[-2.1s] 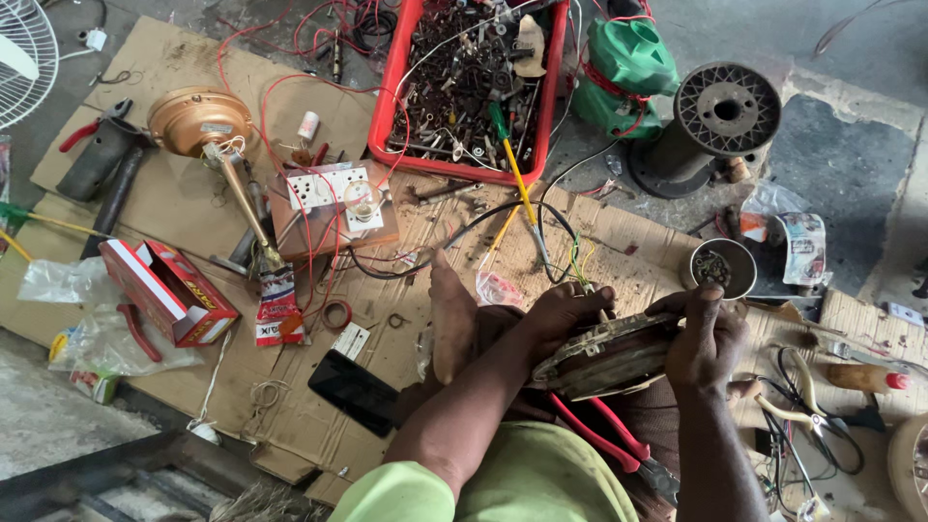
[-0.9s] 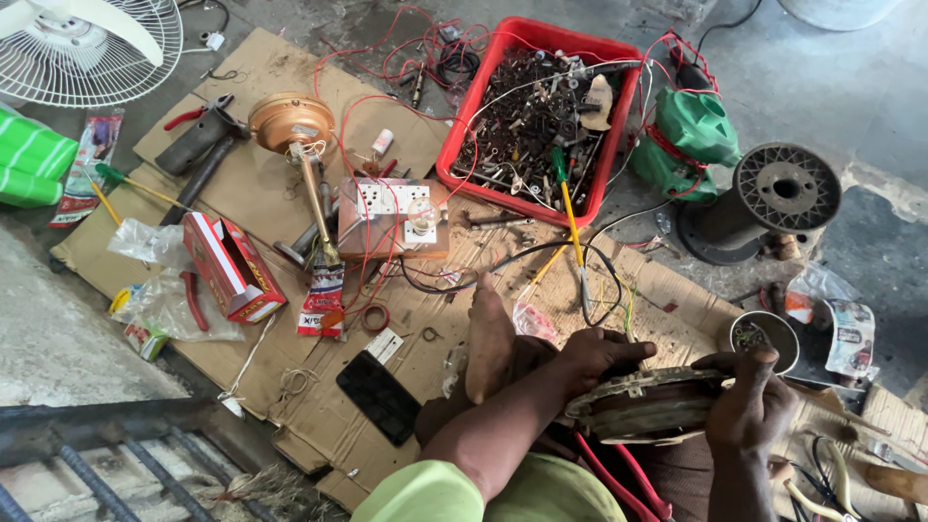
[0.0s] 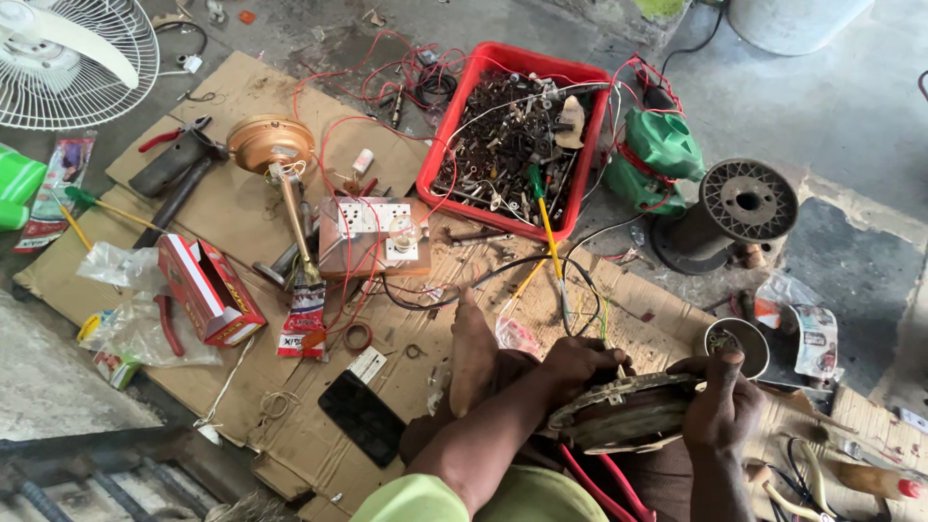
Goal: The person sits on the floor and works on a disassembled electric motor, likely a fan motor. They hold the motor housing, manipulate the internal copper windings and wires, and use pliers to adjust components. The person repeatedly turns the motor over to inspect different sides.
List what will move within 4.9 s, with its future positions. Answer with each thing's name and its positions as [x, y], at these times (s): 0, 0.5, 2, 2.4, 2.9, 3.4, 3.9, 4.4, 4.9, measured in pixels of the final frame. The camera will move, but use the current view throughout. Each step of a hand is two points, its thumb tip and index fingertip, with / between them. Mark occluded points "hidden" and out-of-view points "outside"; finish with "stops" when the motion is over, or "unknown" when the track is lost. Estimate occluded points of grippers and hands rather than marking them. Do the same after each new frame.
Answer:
left hand: [621, 354]/[622, 359] [627, 342]/[616, 363] [618, 355]/[617, 361] [622, 353]/[624, 361] [621, 360]/[624, 352] [614, 348]/[627, 350] [622, 344]/[606, 371] [620, 349]/[625, 345] [631, 351]/[607, 368]
right hand: [737, 355]/[680, 367] [727, 351]/[682, 361] [685, 370]/[680, 358] [673, 374]/[678, 353] [723, 376]/[691, 370] [740, 367]/[699, 374] [737, 366]/[699, 368] [737, 359]/[698, 362] [743, 366]/[701, 370]

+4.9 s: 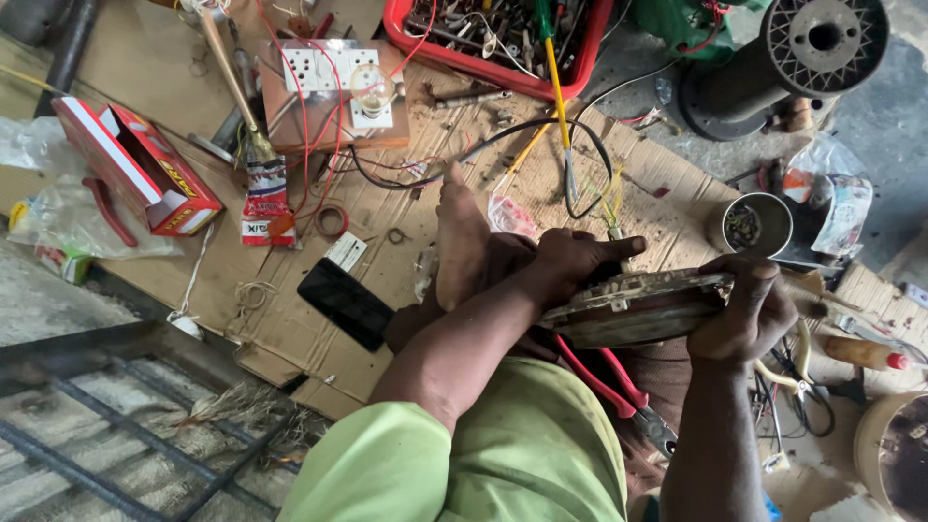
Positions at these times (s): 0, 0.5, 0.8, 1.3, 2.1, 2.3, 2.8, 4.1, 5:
round metal fan motor: [638, 309] [635, 309] [633, 306] [647, 314] [636, 311] [641, 312] [639, 313] [603, 272] [616, 267]
left hand: [636, 246]/[607, 263] [639, 249]/[621, 256] [639, 244]/[624, 247] [537, 202]/[529, 196] [520, 212]/[509, 199] [529, 233]/[514, 216] [541, 256]/[530, 230] [591, 313]/[591, 240] [594, 295]/[608, 224]
right hand: [774, 272]/[718, 271] [763, 271]/[713, 270] [738, 266]/[706, 277] [745, 313]/[717, 306] [753, 300]/[723, 292] [745, 297]/[714, 289] [709, 291]/[686, 285] [750, 296]/[751, 282] outside

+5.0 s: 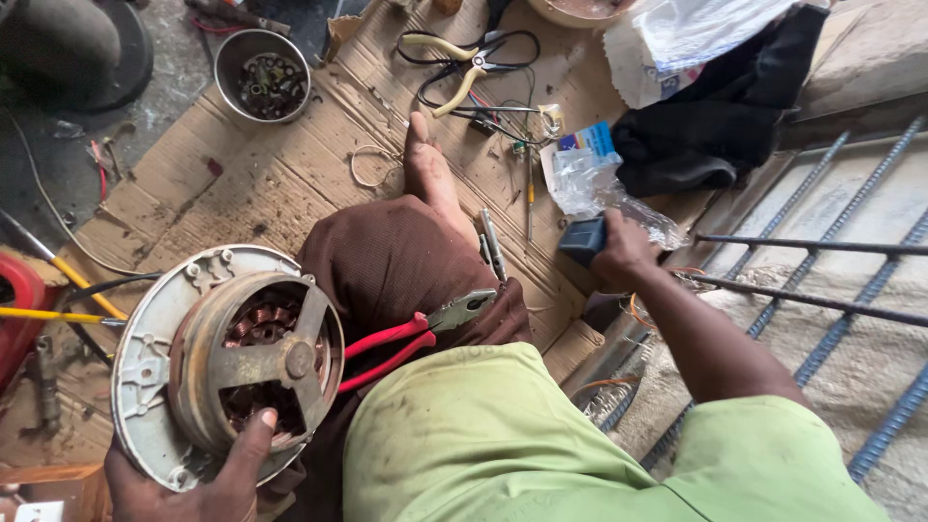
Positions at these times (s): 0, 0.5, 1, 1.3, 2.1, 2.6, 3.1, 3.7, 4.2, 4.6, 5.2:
round metal fan motor: [239, 365] [227, 383] [238, 374] [243, 376] [239, 366] [249, 366] [248, 375] [248, 367] [261, 357] [244, 375] [259, 403]
small blue plastic box: [584, 239] [653, 222] [568, 318] [556, 319] [556, 319] [560, 314] [558, 321] [559, 320] [578, 319] [559, 330] [503, 427]
clear crumpled plastic bag: [602, 196] [702, 275] [616, 264] [664, 273] [670, 234] stops
left hand: [263, 413]/[170, 370] [255, 436]/[157, 393] [270, 421]/[147, 393] [275, 422]/[155, 394] [276, 417]/[158, 391] [286, 422]/[162, 401] [287, 429]/[170, 404] [287, 415]/[169, 398] [323, 412]/[180, 390] [282, 428]/[169, 382] [257, 473]/[192, 386]
right hand: [594, 265]/[606, 222] [648, 199]/[659, 202] [564, 294]/[569, 289] [599, 252]/[609, 249] [585, 254]/[583, 248] [573, 342]/[562, 335] [549, 350]/[540, 348] [553, 341]/[542, 340] [569, 337]/[562, 338] [562, 310]/[565, 317] [347, 382]/[277, 299]

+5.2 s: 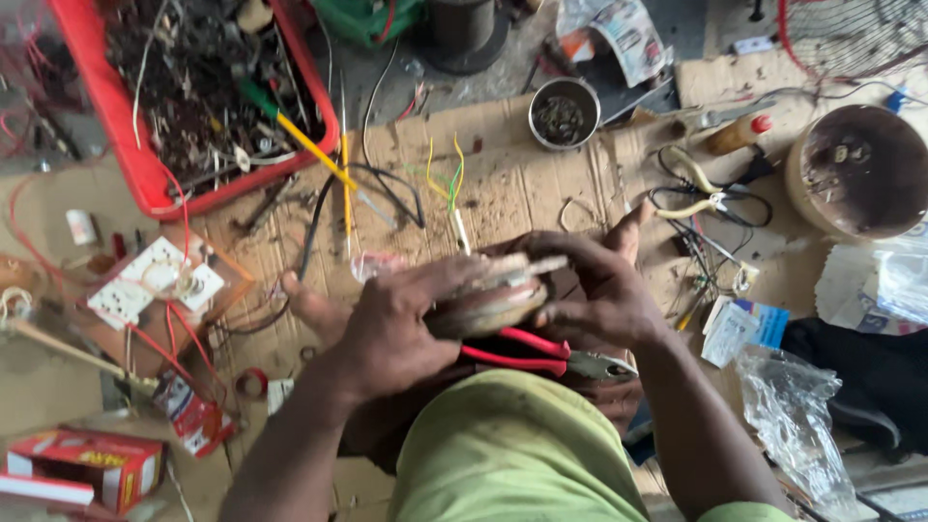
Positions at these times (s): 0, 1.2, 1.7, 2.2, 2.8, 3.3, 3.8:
left hand: [459, 336]/[480, 253] [490, 346]/[452, 289] [497, 336]/[449, 276] [500, 324]/[452, 272] [501, 329]/[459, 278] stops
right hand: [537, 324]/[530, 241] [525, 347]/[547, 256] [517, 332]/[551, 251] [508, 328]/[542, 255] [533, 331]/[553, 260] [539, 336]/[561, 258] [542, 336]/[563, 258]

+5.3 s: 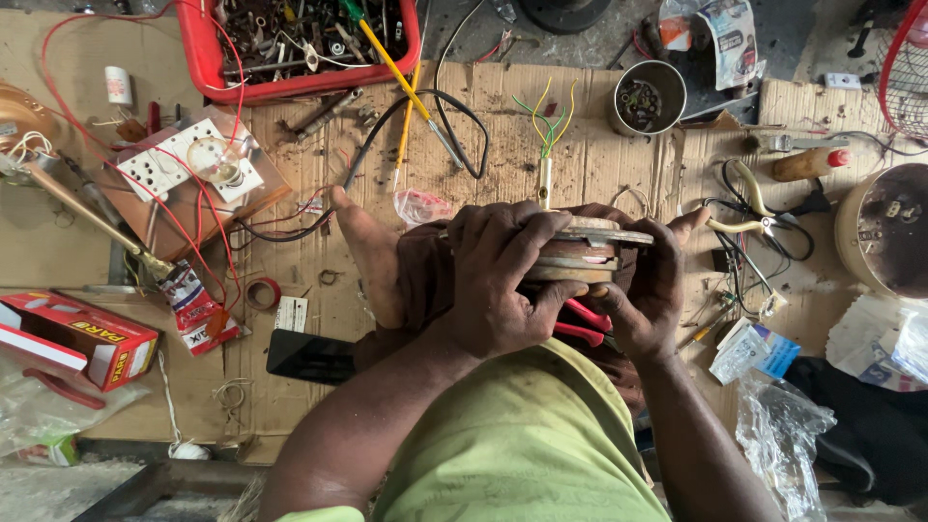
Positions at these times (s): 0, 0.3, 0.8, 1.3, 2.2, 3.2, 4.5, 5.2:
round metal fan motor: [568, 249] [570, 249] [569, 249] [569, 248] [567, 247] [568, 242] [555, 208] [560, 185]
left hand: [579, 282]/[562, 211] [577, 282]/[563, 211] [579, 283]/[565, 212] [578, 283]/[565, 211] [577, 282]/[562, 211] [584, 277]/[568, 199] [593, 223]/[595, 134] [586, 205]/[598, 130]
right hand: [603, 296]/[645, 225] [602, 296]/[642, 223] [601, 296]/[641, 223] [601, 295]/[640, 223] [599, 294]/[641, 220] [600, 285]/[641, 216] [600, 232]/[629, 158] [594, 212]/[641, 146]

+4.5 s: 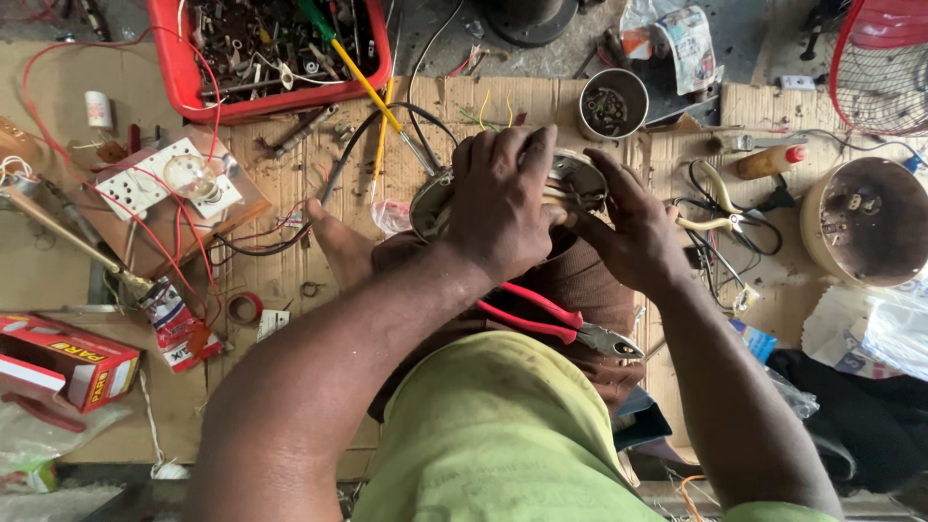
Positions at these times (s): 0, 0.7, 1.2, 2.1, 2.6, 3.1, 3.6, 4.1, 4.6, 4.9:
round metal fan motor: [522, 200] [525, 179] [510, 206] [515, 246] [508, 247] [505, 251] [509, 249] stops
left hand: [558, 211]/[550, 125] [551, 195]/[553, 122] [537, 243]/[531, 154] [521, 286]/[524, 218] [524, 294]/[525, 219] [545, 309]/[527, 229] [546, 300]/[534, 232] [537, 300]/[544, 232] stops
right hand: [567, 222]/[588, 151] [561, 204]/[599, 139] [617, 164]/[588, 158] [516, 167]/[513, 168] [519, 171]/[497, 161] [518, 160]/[487, 154] [513, 167]/[501, 168] [513, 150]/[502, 156] [517, 168]/[492, 164] [511, 174]/[503, 177]

